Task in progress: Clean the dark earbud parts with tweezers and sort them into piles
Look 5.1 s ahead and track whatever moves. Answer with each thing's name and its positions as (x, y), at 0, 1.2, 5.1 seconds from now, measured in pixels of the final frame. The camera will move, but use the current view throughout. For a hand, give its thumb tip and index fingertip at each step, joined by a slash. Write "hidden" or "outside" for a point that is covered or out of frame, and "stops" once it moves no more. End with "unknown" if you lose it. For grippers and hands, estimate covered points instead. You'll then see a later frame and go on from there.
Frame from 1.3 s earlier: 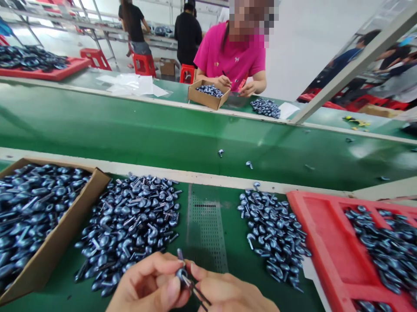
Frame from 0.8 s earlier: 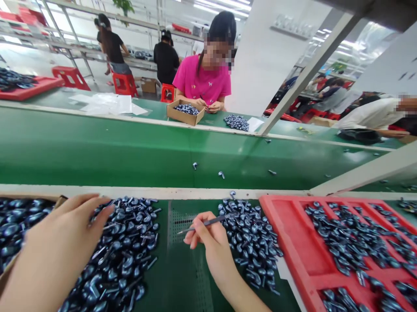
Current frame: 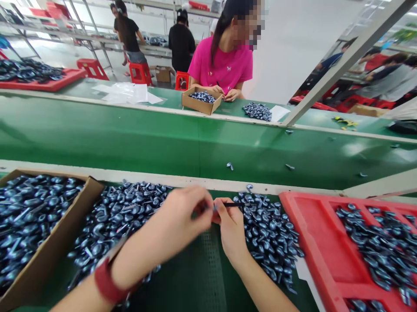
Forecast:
black tweezers: (229, 205) (214, 205) (208, 304)
dark blue earbud shell: (212, 209) (202, 269) hidden
left hand: (206, 206)/(210, 208) (203, 278)/(211, 273) unknown
right hand: (216, 198)/(214, 204) (201, 201)/(199, 202) (209, 303)/outside

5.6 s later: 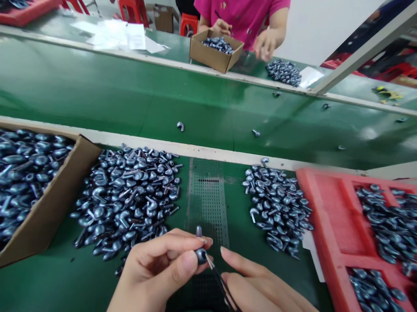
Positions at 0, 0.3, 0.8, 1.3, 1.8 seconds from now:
black tweezers: (249, 250) (256, 234) (237, 202) (230, 176) (232, 178)
dark blue earbud shell: (180, 127) (180, 127) (170, 122) (193, 167) (207, 220)

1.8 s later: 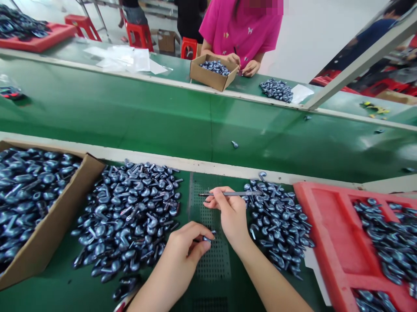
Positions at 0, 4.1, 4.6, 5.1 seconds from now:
black tweezers: (231, 194) hidden hidden (255, 249)
dark blue earbud shell: (207, 237) (197, 273) hidden hidden
left hand: (205, 243)/(215, 242) (201, 270)/(193, 270) unknown

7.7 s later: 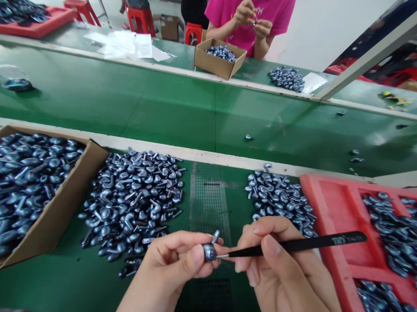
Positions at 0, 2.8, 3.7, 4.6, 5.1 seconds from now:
black tweezers: (290, 246) (252, 230) (239, 182) (236, 182) (237, 184)
dark blue earbud shell: (248, 137) (248, 137) (228, 233) (211, 227) (216, 232)
left hand: (218, 247)/(214, 239) (150, 157)/(150, 157) (212, 216)/(217, 224) (212, 232)/(219, 234) (214, 231)/(216, 227)
right hand: (264, 234)/(257, 234) (230, 220)/(225, 226) (228, 173)/(225, 180) (221, 175)/(218, 181) (229, 178)/(222, 177)

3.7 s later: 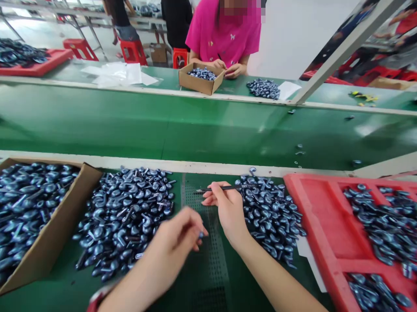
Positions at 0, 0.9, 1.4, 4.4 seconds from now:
left hand: (197, 223)/(201, 230) (202, 240)/(209, 241) (201, 237)/(204, 234) unknown

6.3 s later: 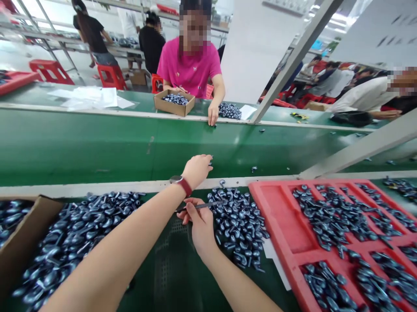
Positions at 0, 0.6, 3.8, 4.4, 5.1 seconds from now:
black tweezers: (203, 205) (198, 207) hidden (206, 215) (196, 205)
dark blue earbud shell: (210, 163) (160, 226) hidden hidden hidden
dark blue earbud shell: (202, 162) (202, 162) (202, 162) (190, 197) (173, 243)
left hand: (213, 167)/(212, 161) (162, 224)/(169, 223) (138, 185)/(138, 177) (180, 179)/(181, 178) (178, 245)/(182, 240)

